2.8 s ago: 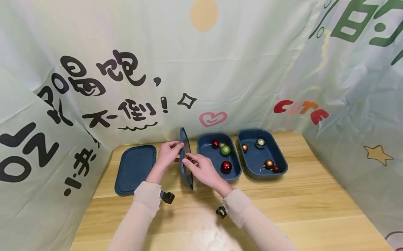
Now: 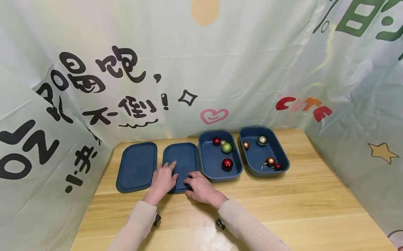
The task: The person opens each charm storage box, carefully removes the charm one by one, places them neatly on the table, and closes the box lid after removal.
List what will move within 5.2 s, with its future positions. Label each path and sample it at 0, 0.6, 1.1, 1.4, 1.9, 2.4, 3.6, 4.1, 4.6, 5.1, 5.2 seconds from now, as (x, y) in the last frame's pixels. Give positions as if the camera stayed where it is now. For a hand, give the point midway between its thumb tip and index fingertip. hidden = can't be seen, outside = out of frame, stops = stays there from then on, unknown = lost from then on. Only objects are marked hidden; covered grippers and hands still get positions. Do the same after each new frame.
left hand: (179, 169) (180, 179) (179, 178) (179, 175) (179, 172) unknown
right hand: (188, 189) (185, 185) (186, 184) (185, 182) (185, 178) (185, 177) (193, 163) (212, 156) (223, 156) (227, 158) (228, 158)

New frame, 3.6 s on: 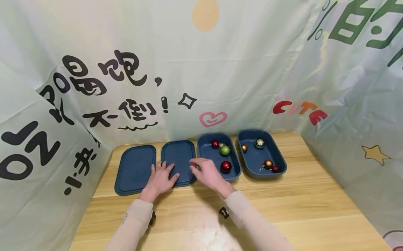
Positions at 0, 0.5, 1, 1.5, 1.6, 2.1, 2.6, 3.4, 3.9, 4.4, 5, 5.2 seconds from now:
large shiny red bauble: (225, 167) (226, 166) (226, 165) (226, 165) (226, 165) (222, 165) (219, 165) (219, 164) (217, 166) (216, 172) (215, 179) (214, 184)
left hand: (179, 169) (191, 159) (198, 156) (202, 155) (202, 156) (205, 157) unknown
right hand: (192, 165) (211, 158) (222, 158) (226, 160) (226, 161) (224, 165) (221, 166) (220, 165) (219, 167) (219, 173) (218, 180) (217, 185)

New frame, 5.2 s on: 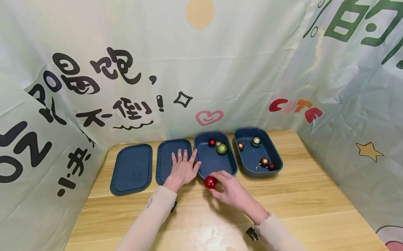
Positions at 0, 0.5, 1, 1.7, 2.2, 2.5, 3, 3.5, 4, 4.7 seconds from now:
large shiny red bauble: (210, 183) (207, 195) (207, 201) stops
right hand: (213, 183) (210, 196) (209, 203) (209, 204) (210, 203) (209, 203) (209, 203) (209, 203) (209, 203) (217, 178)

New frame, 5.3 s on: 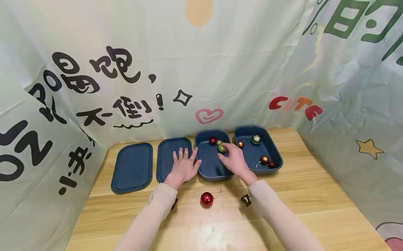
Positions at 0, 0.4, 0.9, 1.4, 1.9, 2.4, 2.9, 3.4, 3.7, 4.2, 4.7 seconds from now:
green glitter bauble: (222, 147) (222, 147) (221, 147) (217, 148) (214, 148) (212, 150) (212, 151) (216, 152) (218, 153) (221, 160) (222, 168)
right hand: (223, 150) (222, 146) (221, 147) (221, 148) (218, 149) (216, 150) (215, 152) (219, 152) (222, 153) (225, 160) (226, 169)

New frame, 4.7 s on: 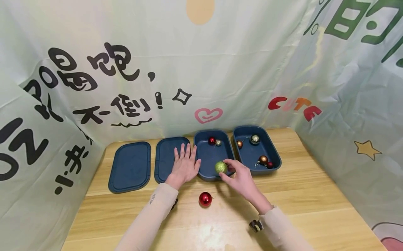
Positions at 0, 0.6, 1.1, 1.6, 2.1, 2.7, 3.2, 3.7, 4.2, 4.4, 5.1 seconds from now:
green glitter bauble: (221, 168) (222, 175) (224, 182) (224, 188) (224, 193) stops
right hand: (226, 169) (227, 177) (229, 184) (229, 190) (228, 194) (229, 196) (229, 196) (228, 195) (231, 180) (233, 168) (229, 147)

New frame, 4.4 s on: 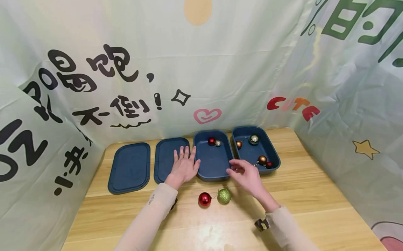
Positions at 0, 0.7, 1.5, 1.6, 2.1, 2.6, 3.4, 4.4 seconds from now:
right hand: (232, 168) (228, 148) (221, 142) (220, 142) (218, 143) (218, 144) (217, 147) (217, 149)

